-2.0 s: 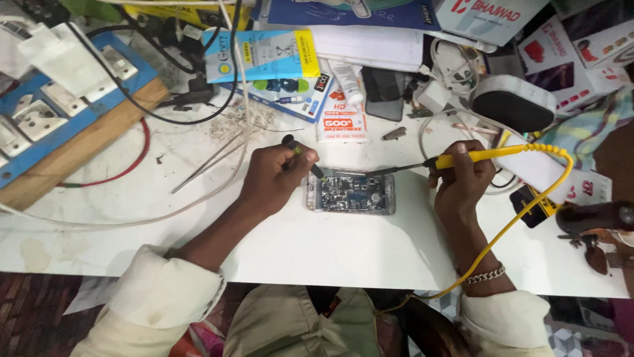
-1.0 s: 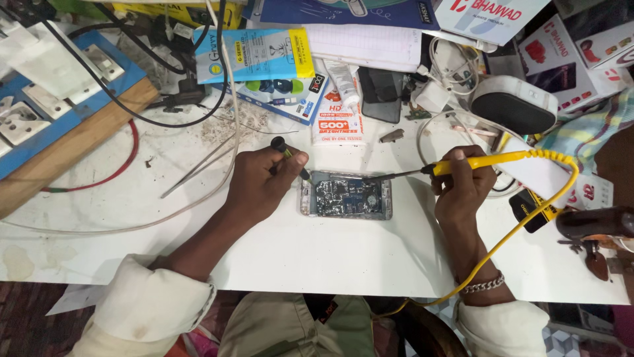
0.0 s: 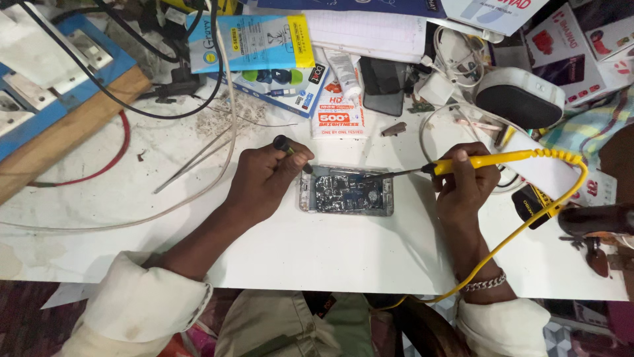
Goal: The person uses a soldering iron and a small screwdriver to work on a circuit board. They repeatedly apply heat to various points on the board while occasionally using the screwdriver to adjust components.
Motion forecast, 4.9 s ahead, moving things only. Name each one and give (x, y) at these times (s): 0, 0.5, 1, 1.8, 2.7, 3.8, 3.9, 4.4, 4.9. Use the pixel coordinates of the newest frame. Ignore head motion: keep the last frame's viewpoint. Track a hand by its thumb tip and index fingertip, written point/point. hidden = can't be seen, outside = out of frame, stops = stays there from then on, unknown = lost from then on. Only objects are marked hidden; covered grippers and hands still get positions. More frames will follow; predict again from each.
left hand: (304, 157)/(306, 162) (308, 160)/(311, 160) (309, 161)/(308, 159) (309, 165)/(309, 161) (303, 159)/(304, 168) (308, 164)/(309, 171) (307, 163)/(308, 170) (306, 163)/(307, 168) (314, 169)/(311, 166)
right hand: (462, 150)/(449, 157) (458, 150)/(444, 155) (472, 151)/(446, 156) (484, 154)/(455, 161) (496, 154)/(459, 163) (499, 153)/(457, 160) (496, 155)/(457, 162) stops

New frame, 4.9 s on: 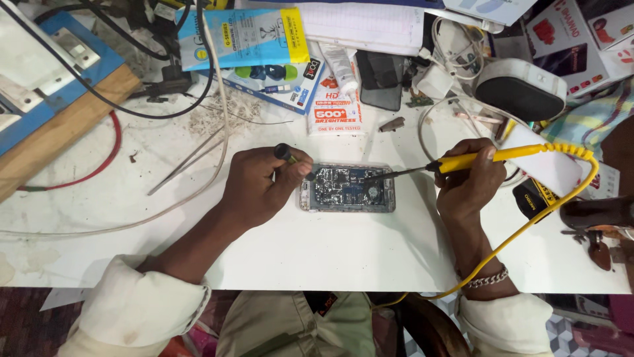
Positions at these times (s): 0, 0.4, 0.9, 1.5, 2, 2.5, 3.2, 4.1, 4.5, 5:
yellow soldering iron: (460, 162) (463, 161) (487, 148) (504, 158) (509, 159) (510, 153) (469, 160) (454, 164) stops
left hand: (309, 167)/(306, 165) (309, 172)/(303, 168) (304, 168)/(309, 144) (296, 167)/(303, 131) (294, 168)/(313, 142) (295, 169)/(313, 152) (300, 159)/(305, 164) (297, 158)/(300, 159) stops
right hand: (493, 148)/(453, 155) (497, 150)/(458, 154) (530, 149)/(487, 138) (519, 161)/(510, 140) (499, 188)/(523, 154) (501, 171)/(504, 157) (513, 153)/(473, 152) (496, 157)/(460, 156) (497, 155)/(461, 154) (492, 155)/(464, 150)

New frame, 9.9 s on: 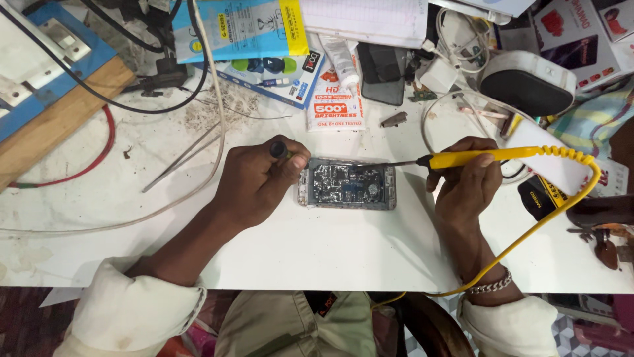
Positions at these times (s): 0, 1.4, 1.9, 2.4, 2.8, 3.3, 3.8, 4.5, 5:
yellow soldering iron: (452, 159) (462, 166) (464, 166) stops
right hand: (495, 156)/(461, 151) (516, 160)/(473, 156) (518, 161)/(469, 159) (519, 161)/(471, 157) (519, 160)/(471, 158) (519, 159)/(471, 156) (518, 164)/(470, 158) (521, 165)/(474, 157) (523, 167)/(477, 156)

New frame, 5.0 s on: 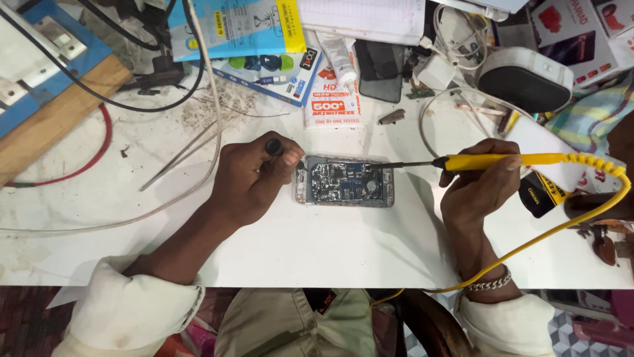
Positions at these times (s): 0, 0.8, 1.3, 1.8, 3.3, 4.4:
small black and green screwdriver: (284, 155) (284, 154) (285, 155) (289, 162) (295, 174) (295, 172)
left hand: (294, 155)/(295, 161) (293, 153)/(297, 159) (296, 155)/(300, 158) (297, 162)/(302, 166) (303, 173)/(308, 180) (303, 173)/(306, 177)

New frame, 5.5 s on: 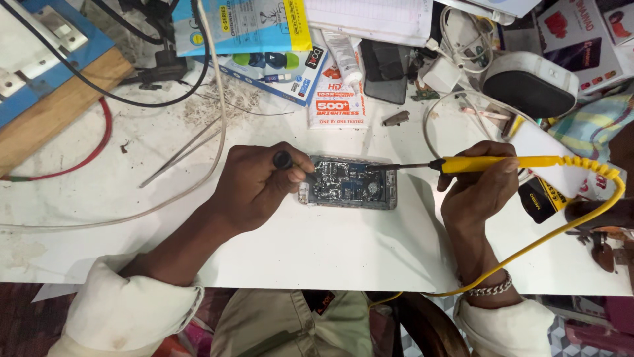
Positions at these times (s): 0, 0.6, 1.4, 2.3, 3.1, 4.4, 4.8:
yellow soldering iron: (463, 164) (463, 164) (467, 166) (491, 168) (454, 151) (434, 151) (422, 152)
left hand: (304, 170)/(307, 170) (300, 154)/(300, 163) (305, 160)/(299, 164) (308, 164)/(303, 165) (308, 165)/(301, 165) (305, 162)/(297, 165) (303, 162)/(297, 165)
right hand: (517, 164)/(471, 157) (518, 166)/(473, 158) (527, 168)/(479, 157) (545, 170)/(501, 162) (492, 132)/(457, 142) (468, 130)/(434, 143) (446, 137)/(421, 146)

